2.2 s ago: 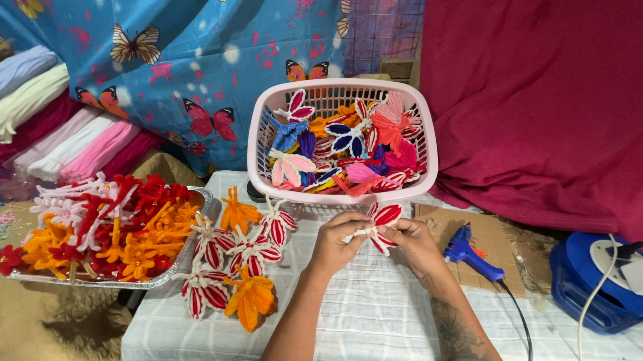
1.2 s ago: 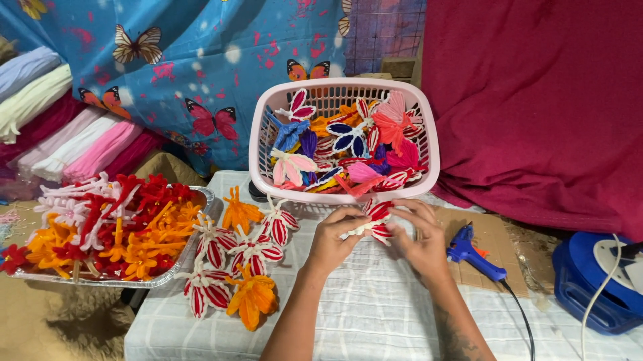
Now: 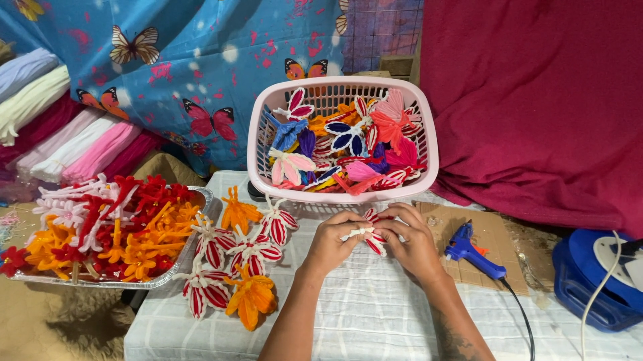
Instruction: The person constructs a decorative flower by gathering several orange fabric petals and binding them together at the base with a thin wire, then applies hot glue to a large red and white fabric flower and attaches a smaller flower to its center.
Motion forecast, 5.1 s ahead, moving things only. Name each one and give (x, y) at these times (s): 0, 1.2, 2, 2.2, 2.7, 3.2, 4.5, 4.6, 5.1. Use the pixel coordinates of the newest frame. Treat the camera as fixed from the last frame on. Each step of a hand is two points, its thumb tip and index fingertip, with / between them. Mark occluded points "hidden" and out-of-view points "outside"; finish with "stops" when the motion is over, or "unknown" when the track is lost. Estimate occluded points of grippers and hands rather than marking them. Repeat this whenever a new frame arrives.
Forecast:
red and white striped flower: (370, 232) (370, 229) (369, 226) (369, 219) (381, 220) (378, 221) (353, 212) (362, 211) (361, 211)
left hand: (370, 233)/(373, 226) (366, 233)/(372, 225) (365, 231)/(371, 226) (363, 228)/(366, 222) (367, 232)/(377, 230) (367, 230)/(374, 227) (341, 212)/(342, 207) (344, 210)/(339, 209) (349, 212)/(342, 194)
right hand: (376, 230)/(375, 227) (376, 228)/(374, 225) (372, 229)/(370, 226) (391, 216)/(394, 200) (370, 233)/(373, 229) (379, 225)/(371, 230) (407, 217)/(383, 204) (411, 214)/(378, 199) (406, 208)/(389, 197)

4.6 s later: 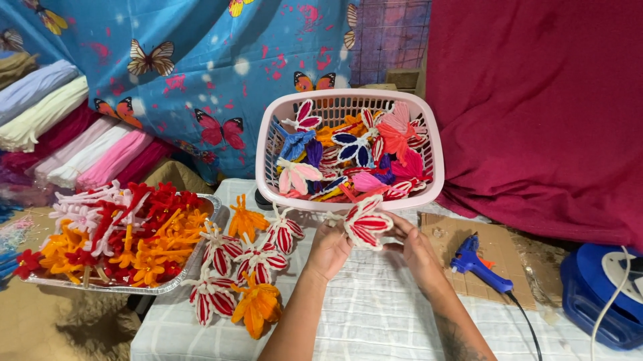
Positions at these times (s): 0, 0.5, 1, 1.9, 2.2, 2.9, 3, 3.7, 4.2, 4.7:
red and white striped flower: (366, 222) (365, 222) (342, 249) (315, 250) stops
large red and white open flower: hidden hidden hidden hidden hidden hidden hidden (347, 89) (433, 185) (421, 251)
left hand: (348, 220)/(343, 219) (353, 222)/(346, 204) (344, 232)/(337, 207) (329, 219)/(308, 193) (328, 173)/(331, 169) (338, 152)/(334, 147) (327, 134)/(328, 142) (329, 71)/(315, 48) (400, 192)/(403, 188) (410, 254)/(405, 219)
right hand: (415, 226)/(381, 210) (410, 219)/(393, 208) (401, 223)/(396, 214) (373, 252)/(365, 245) (369, 268)/(360, 262) (365, 269)/(361, 264) (365, 270)/(361, 265) (370, 268)/(362, 262) (437, 223)/(439, 201) (406, 259)/(437, 205)

